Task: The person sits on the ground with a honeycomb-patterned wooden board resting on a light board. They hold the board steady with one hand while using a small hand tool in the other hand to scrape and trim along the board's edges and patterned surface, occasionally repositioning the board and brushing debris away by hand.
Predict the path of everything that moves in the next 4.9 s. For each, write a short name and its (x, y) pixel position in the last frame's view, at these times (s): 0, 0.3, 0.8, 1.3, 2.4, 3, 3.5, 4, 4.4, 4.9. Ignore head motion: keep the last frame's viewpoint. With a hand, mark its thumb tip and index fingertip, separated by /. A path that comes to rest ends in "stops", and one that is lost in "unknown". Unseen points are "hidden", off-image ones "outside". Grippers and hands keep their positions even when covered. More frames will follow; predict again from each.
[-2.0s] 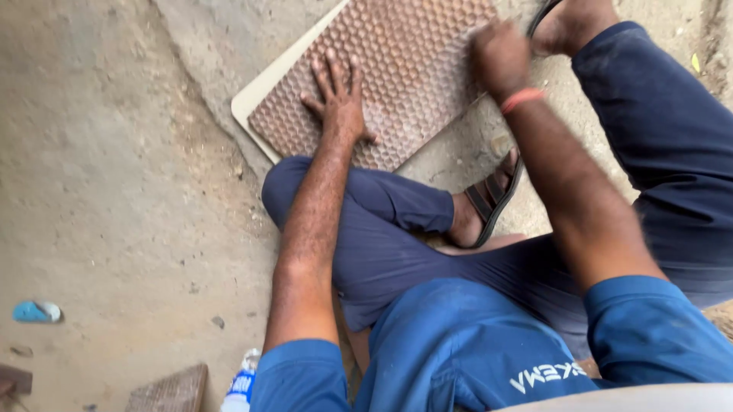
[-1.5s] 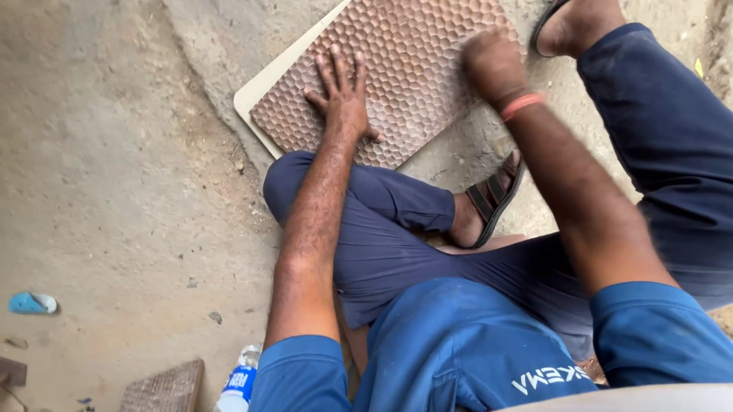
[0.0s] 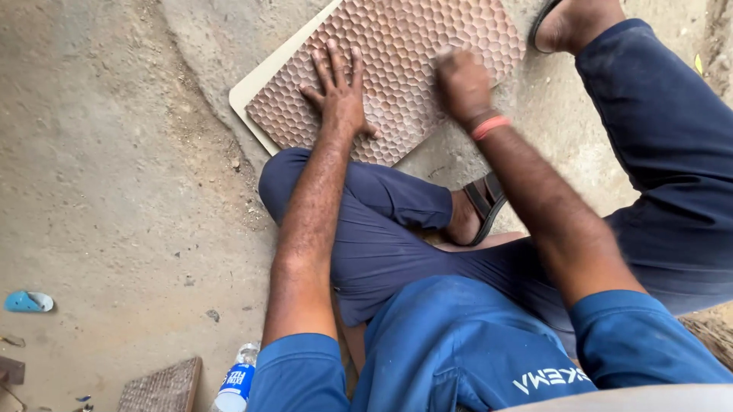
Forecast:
honeycomb-patterned wooden board: (385, 72) (384, 72) (386, 64) (385, 67) (381, 67) (374, 61) stops
small pale scraping tool: (443, 53) (494, 5) (493, 13) (490, 11) (486, 12) (483, 27) stops
left hand: (378, 133)/(353, 51) (379, 130)/(353, 49) (385, 130)/(359, 46) (448, 120)/(440, 63) (451, 143)/(428, 96) (447, 148)/(422, 103) (425, 128)/(384, 94) (426, 126)/(387, 92) (436, 129)/(402, 88) (446, 127)/(422, 80)
right hand: (444, 72)/(443, 54) (488, 32)/(489, 20) (496, 42)/(491, 22) (487, 38)/(483, 25) (484, 38)/(483, 16) (479, 47)/(478, 41) stops

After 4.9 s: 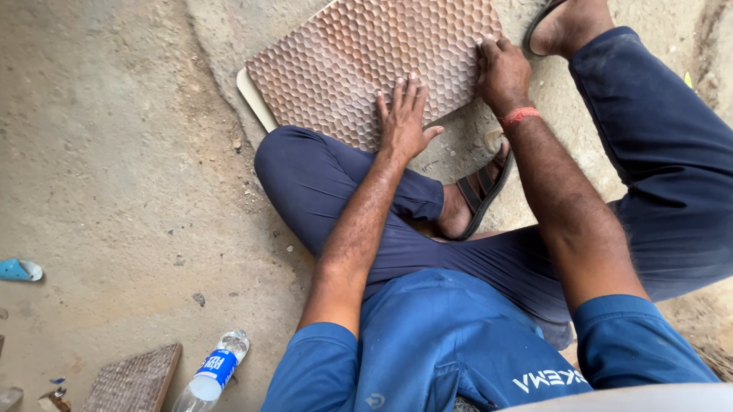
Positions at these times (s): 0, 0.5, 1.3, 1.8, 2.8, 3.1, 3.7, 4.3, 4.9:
honeycomb-patterned wooden board: (376, 63) (374, 65) (372, 64) (382, 59) (385, 54) (383, 55) (384, 61) (394, 64) (394, 64)
small pale scraping tool: (484, 39) (483, 39) (483, 37) (423, 60) (429, 66) (437, 87) (426, 90) (429, 64) (415, 104)
left hand: (444, 131)/(424, 84) (446, 126)/(428, 82) (452, 116)/(435, 70) (432, 121)/(395, 57) (422, 123)/(403, 60) (424, 126)/(401, 58) (408, 111)/(403, 58) (399, 127)/(395, 59) (399, 134)/(383, 57)
right hand: (483, 58)/(482, 46) (481, 58)/(480, 45) (480, 54)/(481, 40) (425, 70)/(432, 64) (428, 74)/(435, 72) (438, 95)/(443, 93) (427, 96)/(431, 95) (429, 74)/(434, 75) (413, 108)/(420, 109)

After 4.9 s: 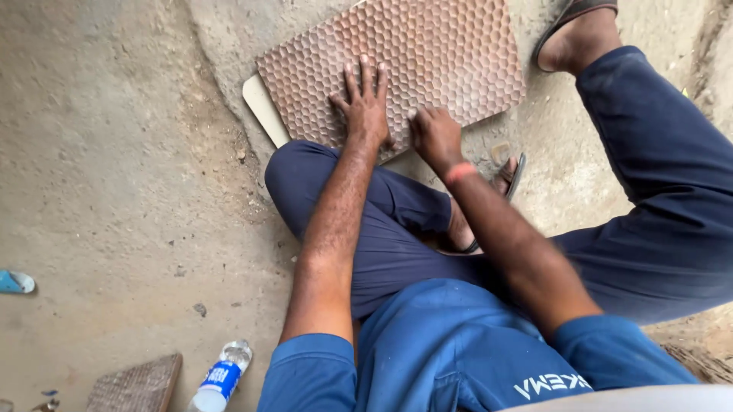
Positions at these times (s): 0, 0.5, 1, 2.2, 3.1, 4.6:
small pale scraping tool: (412, 114) (405, 128) (429, 99) (464, 81) (478, 98) (492, 63)
left hand: (396, 143)/(380, 67) (386, 127)/(381, 67) (394, 140)/(380, 65) (397, 148)/(377, 68) stops
right hand: (410, 119)/(417, 120) (406, 132)/(409, 130) (424, 102)/(433, 95) (466, 90)/(470, 85) (478, 99)/(484, 99) (493, 68)/(500, 66)

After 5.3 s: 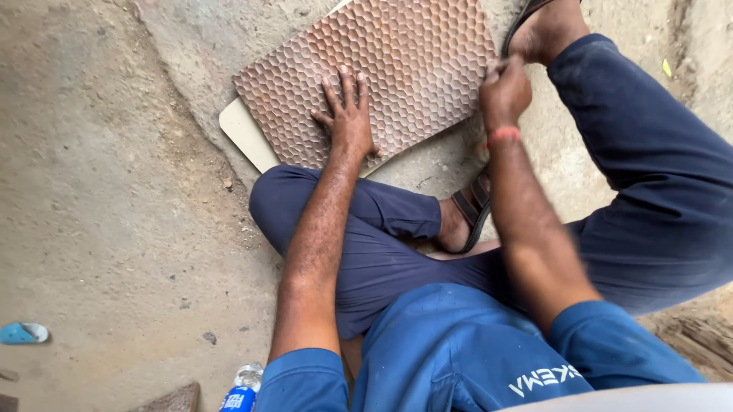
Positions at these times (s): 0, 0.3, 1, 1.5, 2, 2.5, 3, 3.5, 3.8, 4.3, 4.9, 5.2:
small pale scraping tool: (495, 65) (495, 68) (498, 74) (498, 71) (498, 69) (385, 87) (359, 89) (365, 86) (362, 89) (369, 87) (357, 62) (376, 84)
left hand: (383, 155)/(361, 77) (381, 153)/(362, 75) (379, 149)/(362, 72) (409, 170)/(390, 122) (388, 143)/(346, 87) (380, 135)/(342, 64) (358, 117)/(344, 66) (362, 121)/(343, 64) (358, 113)/(340, 61) (364, 121)/(342, 62) (380, 129)/(343, 63) (375, 127)/(343, 63)
right hand: (492, 69)/(499, 70) (493, 72)/(501, 69) (494, 81)/(503, 79) (493, 76)/(502, 77) (494, 76)/(503, 76) (392, 93)/(397, 88) (363, 91)/(364, 88) (368, 88)/(371, 89) (366, 90)/(368, 89) (368, 86)/(370, 86) (361, 71)/(363, 71) (374, 84)/(378, 84)

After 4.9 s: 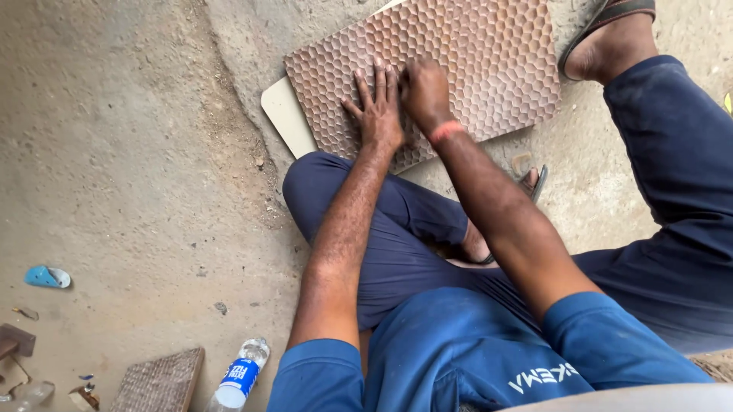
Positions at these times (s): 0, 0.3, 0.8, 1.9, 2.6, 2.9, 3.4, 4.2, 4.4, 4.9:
small pale scraping tool: (403, 71) (419, 96) (415, 90) hidden hidden hidden hidden hidden hidden hidden
left hand: (414, 139)/(389, 70) (409, 137)/(388, 69) (399, 130)/(390, 70) (410, 137)/(388, 68) (396, 118)/(387, 65) (404, 131)/(388, 69) (400, 129)/(385, 67) (410, 142)/(383, 69) stops
right hand: (406, 80)/(408, 81) (418, 96)/(422, 96) (415, 95)/(418, 94) (419, 106)/(418, 105) (411, 102)/(409, 99) (413, 102)/(409, 99) (417, 111)/(417, 110) (420, 104)/(425, 104) (411, 86)/(417, 86) (418, 85)/(421, 83)

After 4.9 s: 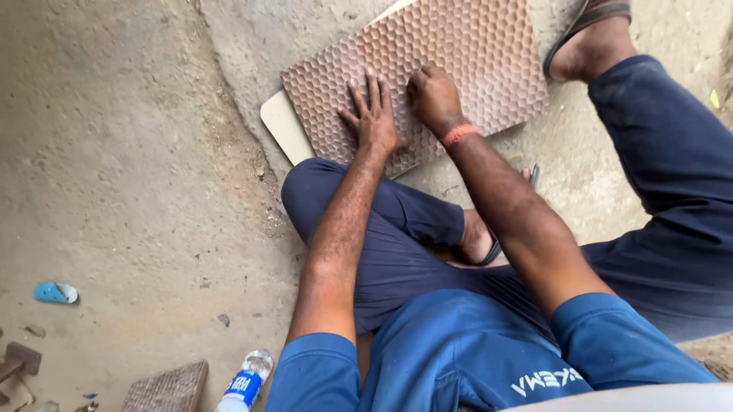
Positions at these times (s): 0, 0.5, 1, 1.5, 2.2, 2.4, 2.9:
right hand: (413, 90)/(416, 87) (409, 92)/(412, 89) (414, 100)/(418, 98) (425, 104)/(431, 103) (419, 89)/(423, 87) (425, 96)/(430, 94) (418, 95)/(424, 88)

